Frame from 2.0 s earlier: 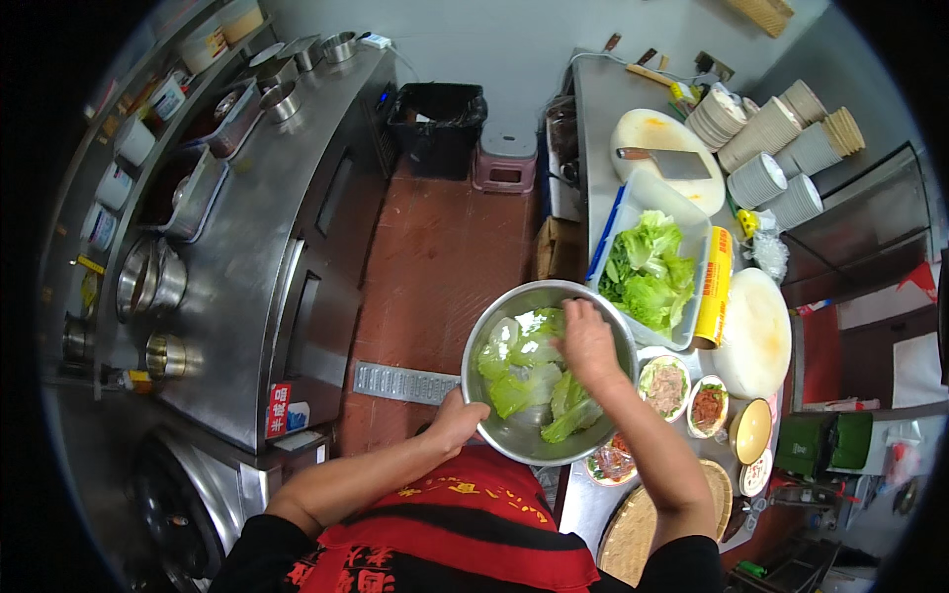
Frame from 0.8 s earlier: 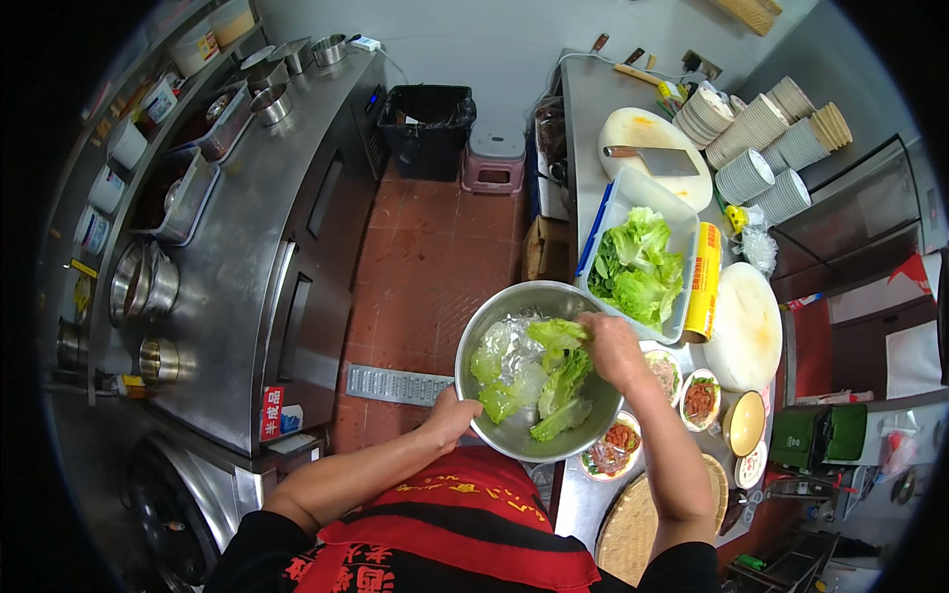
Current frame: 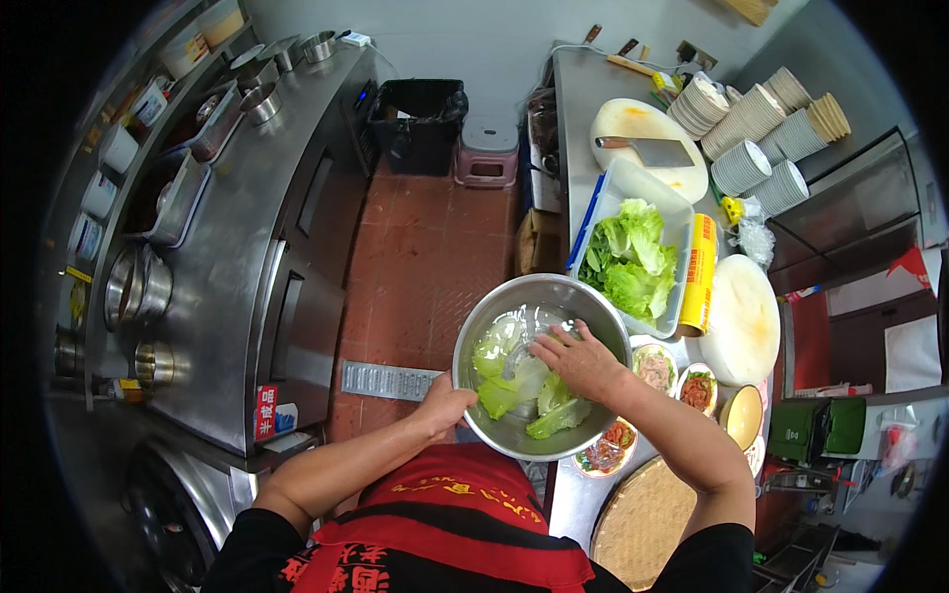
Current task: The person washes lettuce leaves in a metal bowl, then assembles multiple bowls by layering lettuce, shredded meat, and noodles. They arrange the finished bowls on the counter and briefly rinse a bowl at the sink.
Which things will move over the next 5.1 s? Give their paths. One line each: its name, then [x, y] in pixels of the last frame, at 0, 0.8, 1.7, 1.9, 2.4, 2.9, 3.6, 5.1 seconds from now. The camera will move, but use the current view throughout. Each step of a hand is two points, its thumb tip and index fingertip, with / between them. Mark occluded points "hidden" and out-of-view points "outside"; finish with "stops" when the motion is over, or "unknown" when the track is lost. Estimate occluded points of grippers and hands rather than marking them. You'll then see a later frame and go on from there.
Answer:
large steel bowl: [543, 366] [540, 361] [544, 365] [542, 368] [535, 374] [522, 370] [489, 396] outside
bunch of wet lettuce leaves: [515, 374] [524, 355] [510, 355] [501, 362] [559, 336] [624, 275] hidden hidden
narrow lettuce leaf: [558, 420] [558, 420] [558, 420] [558, 420] [558, 420] [558, 420] [591, 290] hidden
left hand: [472, 399]/[480, 386] [473, 398]/[479, 384] [478, 400]/[484, 386] [477, 402]/[485, 394] [469, 406]/[475, 398] [451, 405]/[462, 393] [418, 416]/[427, 405] outside
right hand: [558, 365]/[535, 347] [595, 365]/[591, 359] [537, 362]/[530, 307] [526, 382]/[518, 330] [572, 358]/[579, 338] [562, 358]/[552, 336] [609, 281]/[616, 284] outside

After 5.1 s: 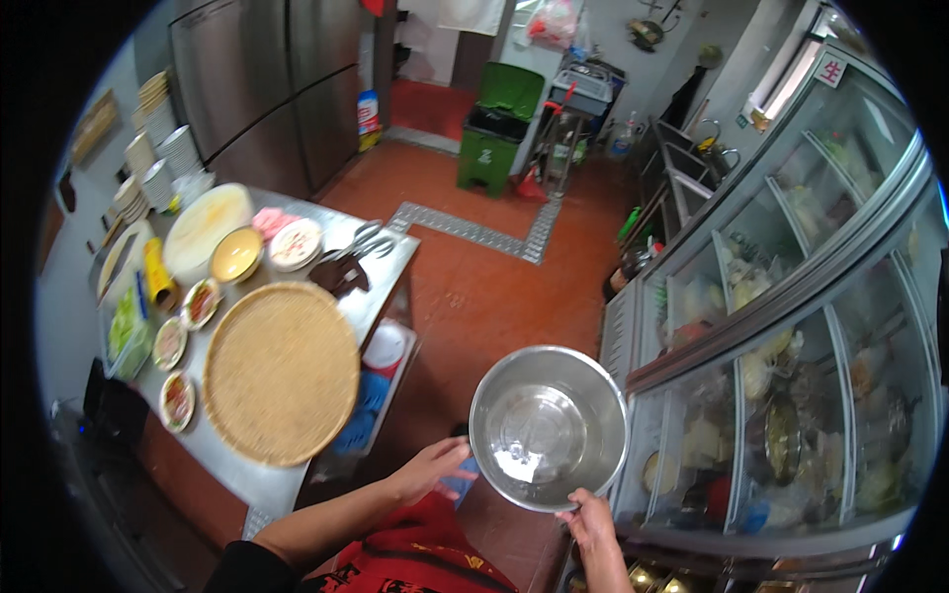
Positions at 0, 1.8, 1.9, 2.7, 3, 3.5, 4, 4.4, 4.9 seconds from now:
large steel bowl: [549, 428] [720, 246] [720, 248] [743, 229] [737, 247] [697, 180] [660, 132] [634, 104] [594, 74]
smaller steel bowl: hidden [686, 258] [685, 261] [703, 225] [718, 206] [712, 200] [672, 135] [634, 97] [593, 73]
left hand: [465, 450]/[471, 450] [678, 248]/[671, 249] [677, 251]/[670, 252] [694, 217]/[703, 218] [708, 200]/[719, 199] [692, 190]/[690, 194] [654, 129]/[649, 128] [620, 92]/[613, 91] [599, 74]/[594, 76]
right hand: [573, 493]/[568, 484] [713, 244]/[721, 258] [714, 245]/[723, 259] [733, 228]/[750, 231] [727, 247]/[743, 255] [701, 243]/[703, 254] [693, 159]/[692, 162] [656, 112]/[654, 113] [612, 79]/[610, 81]

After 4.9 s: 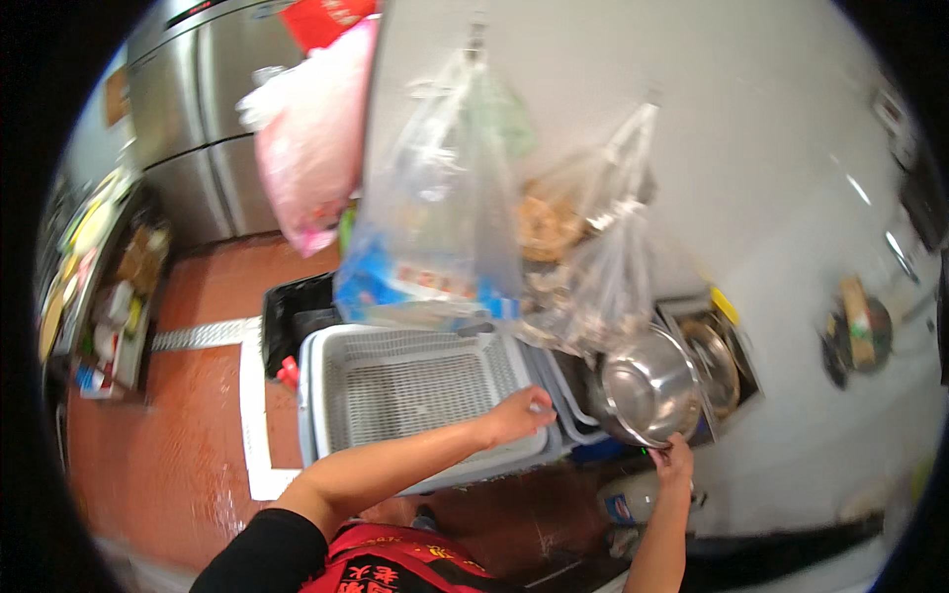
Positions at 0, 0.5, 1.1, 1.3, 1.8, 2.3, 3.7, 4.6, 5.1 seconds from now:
small white plate with red print: hidden hidden hidden hidden hidden hidden hidden [125, 131] [153, 135]
left hand: [554, 420]/[548, 411] [300, 450]/[303, 450] [181, 454]/[183, 453] [163, 412]/[164, 412] [117, 378]/[117, 377] [110, 312]/[111, 314] [106, 274]/[104, 269] [98, 268]/[98, 272] [104, 265]/[100, 272]
right hand: [671, 436]/[667, 434] [475, 376]/[476, 366] [253, 383]/[259, 371] [283, 355]/[292, 344] [338, 303]/[340, 302] [352, 401]/[358, 410] [152, 236]/[154, 236] [102, 199]/[100, 203] [157, 138]/[159, 138]

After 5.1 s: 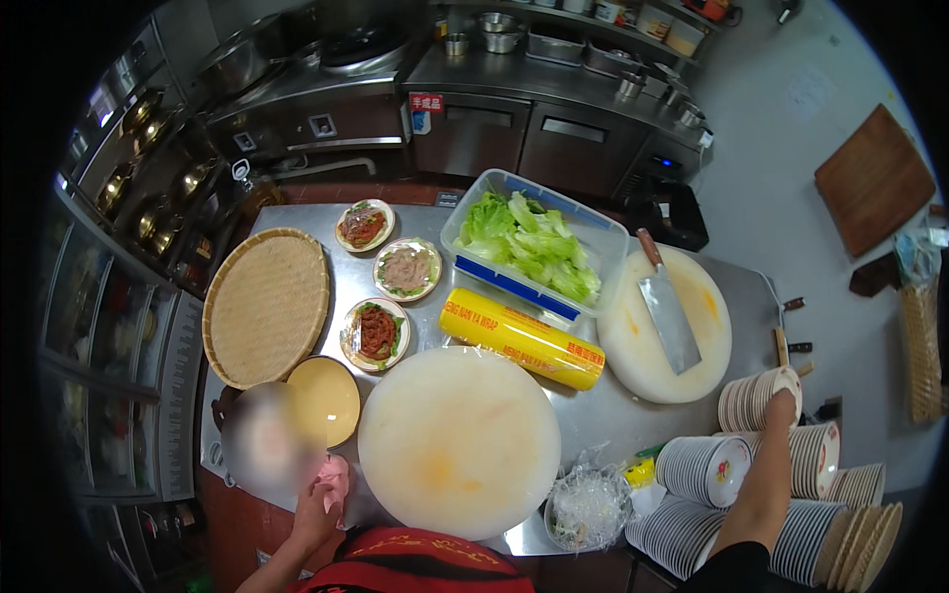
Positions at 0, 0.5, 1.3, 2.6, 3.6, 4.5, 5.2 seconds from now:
small white plate with red print: [784, 394] [786, 365] [438, 407] [521, 442] stops
small white plate with red print: hidden [781, 368] [438, 408] [430, 410] stops
left hand: [335, 505]/[328, 486] [359, 490]/[356, 475] [408, 388]/[430, 395] [474, 243]/[472, 225] [482, 181]/[484, 177] [464, 218]/[454, 199] [475, 250]/[456, 232]
right hand: [776, 398]/[777, 401] [794, 367]/[801, 368] [455, 451]/[448, 439] [556, 265]/[556, 246] [601, 273]/[600, 269] [575, 300]/[583, 300] [569, 306]/[573, 295]

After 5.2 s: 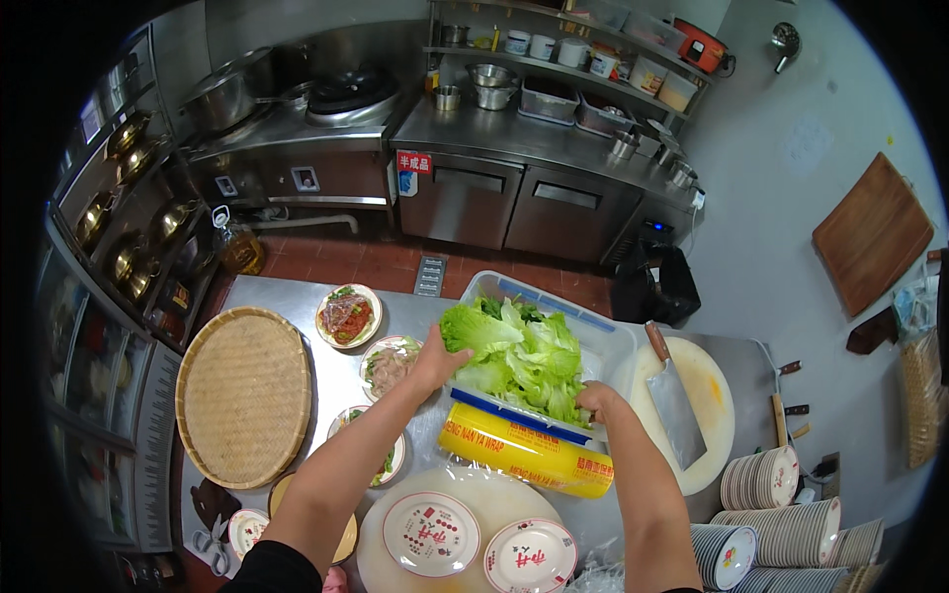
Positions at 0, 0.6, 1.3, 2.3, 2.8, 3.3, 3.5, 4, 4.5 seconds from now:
ruffled green lettuce leaf: [566, 397] [611, 312] [539, 352] [539, 352] [543, 360] [543, 375] [530, 444] [433, 511] [424, 525]
left hand: [471, 351]/[450, 327] [459, 351]/[441, 325] [471, 379]/[470, 361] [515, 417]/[516, 408] [539, 383]/[544, 393] [539, 411]/[528, 394] [514, 467]/[512, 451] [438, 510]/[442, 502] [434, 520]/[436, 504]
right hand: [569, 402]/[572, 388] [638, 327]/[633, 304] [557, 380]/[568, 374] [555, 382]/[565, 382] [556, 380]/[568, 373] [557, 401]/[561, 405] [533, 455]/[535, 454] [447, 513]/[448, 503] [439, 521]/[442, 516]

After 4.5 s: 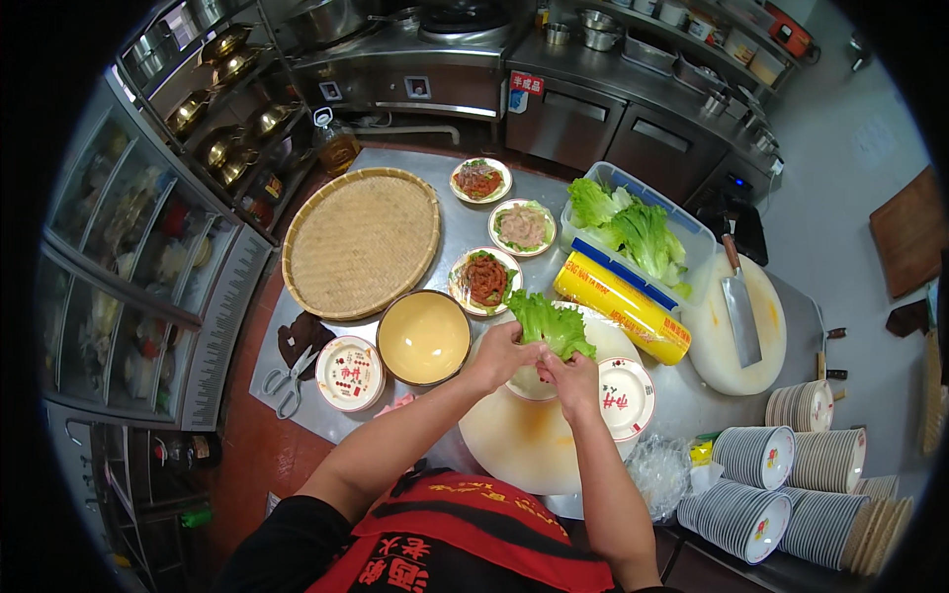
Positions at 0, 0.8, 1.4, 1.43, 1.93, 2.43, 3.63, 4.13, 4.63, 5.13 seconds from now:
ruffled green lettuce leaf: [549, 326] [543, 354] stops
plastic-wrapped plate of red meat: [480, 179] [480, 179] [480, 179] [480, 179] [480, 179] [480, 179] [488, 388] [509, 423] [529, 442] [482, 457]
left hand: [542, 348]/[543, 337] [527, 372]/[508, 332] [514, 375]/[517, 365] [514, 376]/[516, 368] [512, 354]/[514, 349] [473, 227]/[471, 227] [446, 371]/[450, 369] [468, 417]/[469, 412] [492, 436]/[492, 426] [463, 424]/[468, 428]
right hand: [546, 349]/[546, 349] [548, 393]/[567, 377] [558, 388]/[551, 381] [557, 388]/[551, 382] [541, 390]/[539, 372] [560, 398]/[557, 384] [474, 365]/[481, 344] [515, 396]/[519, 393] [539, 414]/[542, 409] [497, 428]/[499, 421]

